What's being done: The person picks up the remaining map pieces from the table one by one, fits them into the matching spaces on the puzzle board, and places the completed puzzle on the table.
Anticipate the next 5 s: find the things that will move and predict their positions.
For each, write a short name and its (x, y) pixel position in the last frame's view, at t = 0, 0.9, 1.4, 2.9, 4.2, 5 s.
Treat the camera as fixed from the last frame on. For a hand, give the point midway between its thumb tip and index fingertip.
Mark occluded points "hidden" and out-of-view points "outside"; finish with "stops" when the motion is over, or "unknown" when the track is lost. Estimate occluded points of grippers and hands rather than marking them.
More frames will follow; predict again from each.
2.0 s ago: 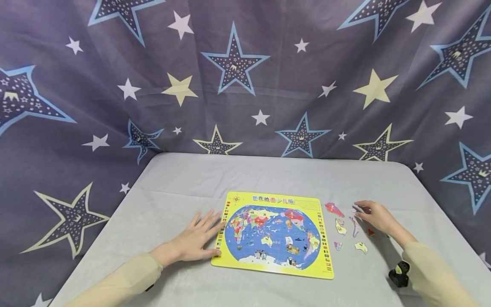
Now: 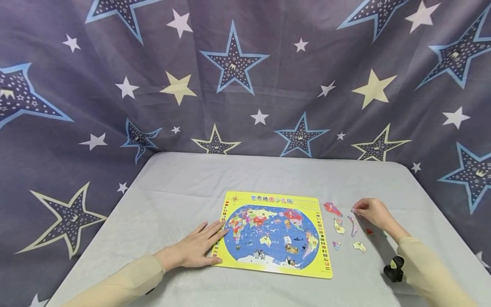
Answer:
small pink map piece: (354, 211) (337, 207) (325, 207) (292, 212) (282, 214) (282, 214)
right hand: (347, 210) (333, 206) (320, 206) (287, 210) (278, 212) (277, 212)

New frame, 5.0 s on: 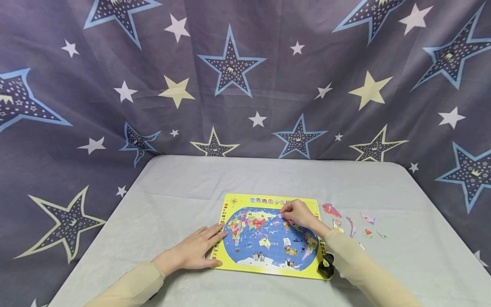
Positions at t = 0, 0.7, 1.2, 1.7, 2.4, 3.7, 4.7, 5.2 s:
right hand: (276, 213) (275, 215) (276, 214) (278, 213) (289, 210) (311, 206) (319, 206) (321, 206)

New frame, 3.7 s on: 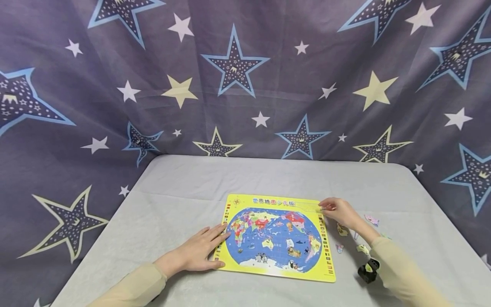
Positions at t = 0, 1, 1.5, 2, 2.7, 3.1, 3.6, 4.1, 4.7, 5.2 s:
right hand: (314, 208) (322, 207) (324, 207) (325, 208) (326, 208) (326, 210) (327, 209) (327, 209) (326, 204) (321, 204)

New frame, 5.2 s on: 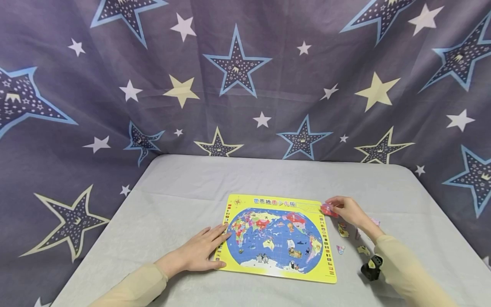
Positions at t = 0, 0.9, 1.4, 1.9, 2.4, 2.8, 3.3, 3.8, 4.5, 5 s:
large red map piece: (328, 210) (317, 209) (312, 210) (306, 212) (300, 215) (297, 217) stops
right hand: (322, 205) (312, 203) (306, 205) (300, 206) (295, 210) (291, 211) (289, 212) (288, 212) (288, 215) (287, 216)

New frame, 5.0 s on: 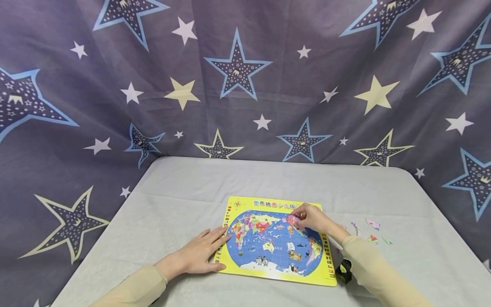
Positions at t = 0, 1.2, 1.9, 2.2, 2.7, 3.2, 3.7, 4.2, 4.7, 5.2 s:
right hand: (287, 218) (289, 218) (287, 218) (288, 218) (288, 218) (291, 218) (299, 218) (310, 216) (321, 214) (332, 213)

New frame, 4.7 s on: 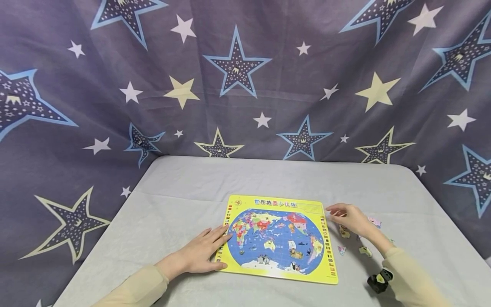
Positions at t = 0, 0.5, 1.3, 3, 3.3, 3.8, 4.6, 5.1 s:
right hand: (322, 212) (333, 212) (347, 213) (367, 219) stops

